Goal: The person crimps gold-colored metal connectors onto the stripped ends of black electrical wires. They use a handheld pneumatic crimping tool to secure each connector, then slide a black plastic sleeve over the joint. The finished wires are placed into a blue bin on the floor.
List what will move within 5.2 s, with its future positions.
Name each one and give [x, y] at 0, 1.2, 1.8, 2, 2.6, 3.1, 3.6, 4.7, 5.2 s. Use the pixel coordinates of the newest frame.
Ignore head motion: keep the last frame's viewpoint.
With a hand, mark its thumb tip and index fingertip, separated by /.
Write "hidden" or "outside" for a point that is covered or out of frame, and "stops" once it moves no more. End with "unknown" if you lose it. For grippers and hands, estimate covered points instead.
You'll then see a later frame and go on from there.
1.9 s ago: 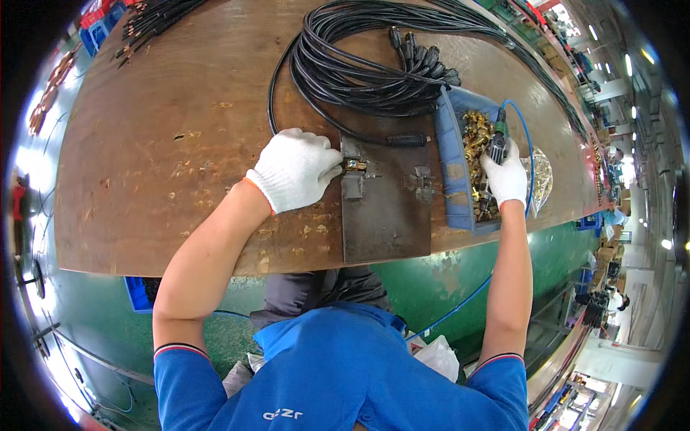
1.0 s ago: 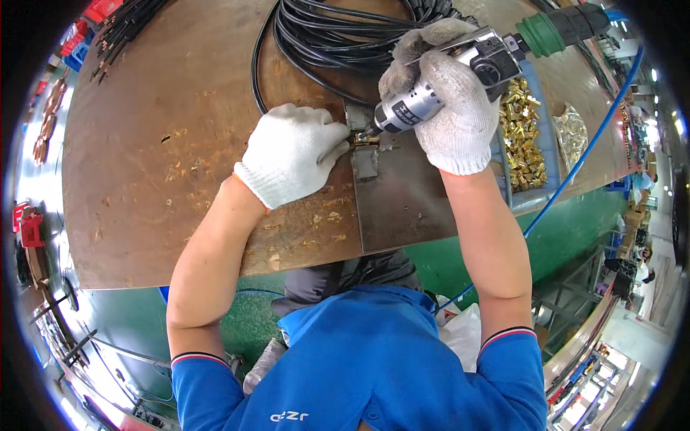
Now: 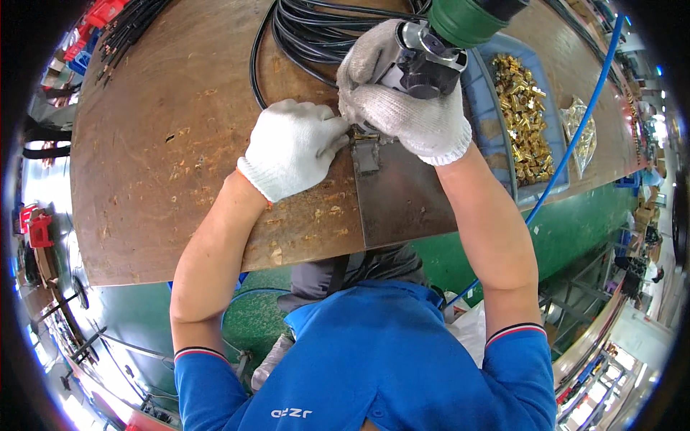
silver pneumatic screwdriver: [425, 62] [536, 113] stops
black cable with brass connector and sleeve: [351, 134] [357, 122] [370, 114] [359, 97] [334, 108] [324, 108] [322, 112] [357, 28] [330, 57]
left hand: [339, 140]/[339, 129] [340, 134]/[349, 115] [342, 132]/[353, 96] [311, 113]/[325, 72] [312, 126]/[312, 84] [310, 125]/[308, 83] [307, 130]/[316, 88] [346, 43]/outside outside
right hand: [341, 105]/[337, 73] [457, 91]/[449, 75] [396, 97]/[382, 100] [407, 78]/[391, 82] [365, 109]/[369, 94] [361, 115]/[365, 99] [355, 123]/[359, 108] [397, 16]/[383, 27] [381, 45]/[372, 67]

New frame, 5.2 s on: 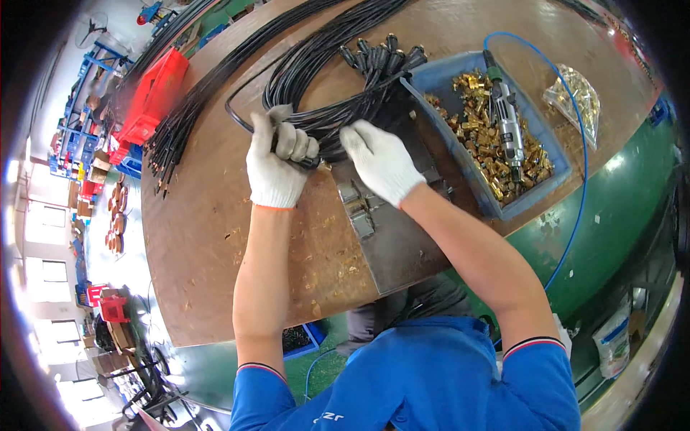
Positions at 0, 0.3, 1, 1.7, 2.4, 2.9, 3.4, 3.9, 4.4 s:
black cable with brass connector and sleeve: [307, 161] [298, 131] [303, 140] [309, 223] hidden hidden hidden hidden hidden
black cable bundle with brass connectors: [288, 89] [288, 89] [288, 89] [288, 89] [288, 89] [288, 89] [288, 89] [283, 103] [263, 65]
left hand: [250, 113]/[285, 112] [318, 114]/[330, 130] [318, 124]/[332, 130] [264, 190]/[306, 172] [338, 272]/[328, 260] [319, 251]/[310, 242] [249, 161]/[269, 160] [268, 143]/[292, 139] [243, 98]/[279, 80]
right hand: [344, 131]/[353, 146] [322, 105]/[309, 140] [327, 121]/[321, 134] [303, 239]/[296, 215] [376, 253]/[378, 236] [372, 244]/[377, 232] [298, 138]/[298, 119] [279, 145]/[314, 147] [276, 139]/[283, 135]

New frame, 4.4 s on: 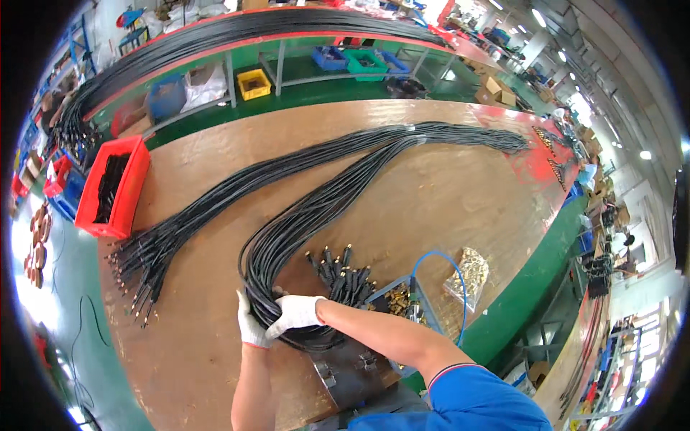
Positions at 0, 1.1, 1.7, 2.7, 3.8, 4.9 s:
black cable bundle with brass connectors: [264, 282] [545, 187] [490, 202] [488, 187] [468, 198] [468, 198]
black cable bundle with stripped copper ends: [183, 224] [183, 224] [183, 224] [183, 224] [183, 224] [166, 243]
left hand: [236, 289]/[266, 281] [554, 157]/[555, 168] [505, 203]/[493, 200] [378, 273]/[368, 264] [297, 360]/[285, 355] [142, 233]/[138, 234]
right hand: [274, 337]/[267, 320] [533, 220]/[545, 213] [489, 249]/[487, 241] [486, 185]/[506, 182] [374, 244]/[378, 224] [284, 292]/[282, 273]

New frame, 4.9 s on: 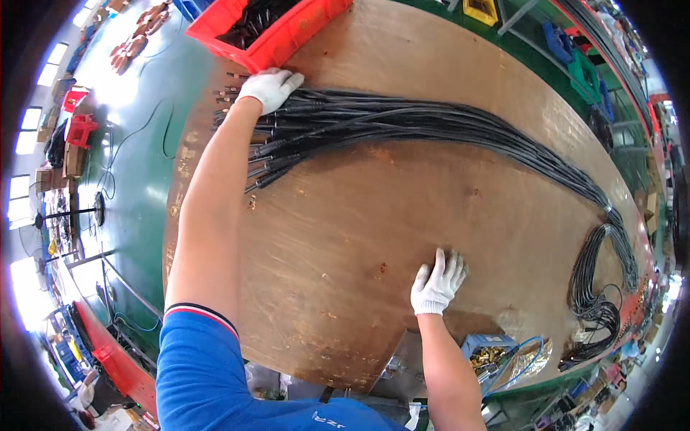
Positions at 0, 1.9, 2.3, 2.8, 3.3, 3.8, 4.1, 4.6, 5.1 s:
black cable bundle with stripped copper ends: [334, 116] [366, 242] [360, 304] [354, 309] [383, 270] [401, 239] [407, 254] [380, 260] [410, 270]
left hand: [298, 78]/[289, 74] [318, 312]/[299, 294] [308, 355]/[292, 339] [310, 354]/[289, 339] [327, 348]/[311, 336] [341, 324]/[327, 312] [345, 328]/[335, 319] [325, 329]/[327, 318] [340, 318]/[342, 308]
right hand: [425, 266]/[441, 249] [328, 326]/[345, 326] [316, 370]/[329, 373] [338, 367]/[349, 356] [357, 356]/[383, 342] [353, 331]/[375, 313] [355, 341]/[370, 325] [347, 343]/[354, 328] [362, 346]/[373, 332]

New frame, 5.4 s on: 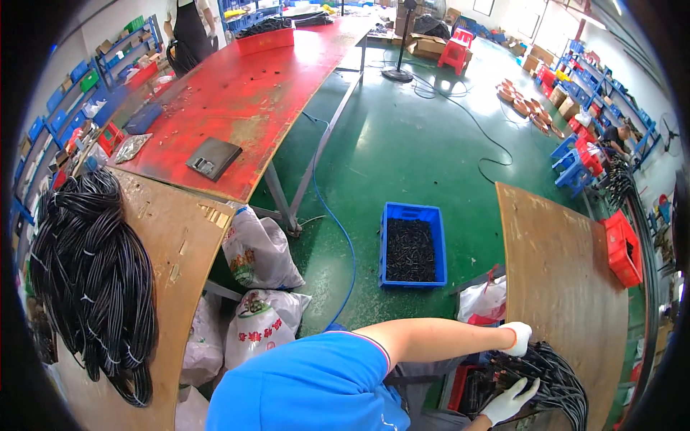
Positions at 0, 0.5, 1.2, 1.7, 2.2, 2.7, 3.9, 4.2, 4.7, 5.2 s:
left hand: [517, 353]/[519, 345] [517, 346]/[523, 335] [511, 343]/[514, 330] [509, 344]/[512, 329] [501, 334]/[506, 323] [474, 369]/[463, 380] [467, 399]/[454, 410] [488, 400]/[471, 414] [444, 268]/[443, 276] [472, 361]/[474, 354]
right hand: [528, 381]/[539, 379] [523, 377]/[536, 375] [512, 389]/[527, 386] [509, 388]/[525, 386] [506, 384]/[513, 383] [499, 398]/[507, 389] [482, 402]/[494, 393] [482, 404]/[492, 396] [495, 403]/[507, 392] [487, 386]/[502, 373]

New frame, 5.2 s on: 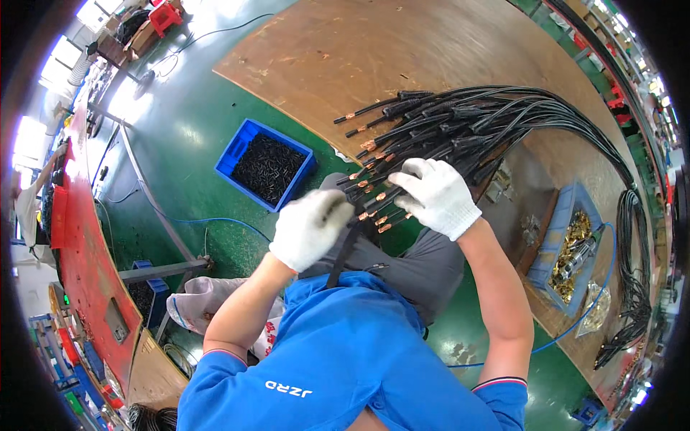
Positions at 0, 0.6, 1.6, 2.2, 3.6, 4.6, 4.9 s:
left hand: [344, 210]/[343, 200] [384, 206]/[378, 209] [279, 205]/[284, 214] [392, 184]/[386, 174] [363, 186]/[360, 208] [385, 166]/[372, 153] [371, 165]/[357, 166]
right hand: [403, 203]/[395, 180] [406, 204]/[404, 184] [401, 206]/[401, 185] [410, 173]/[413, 161] [396, 186]/[391, 167] [397, 157]/[401, 144] [398, 156]/[401, 147]

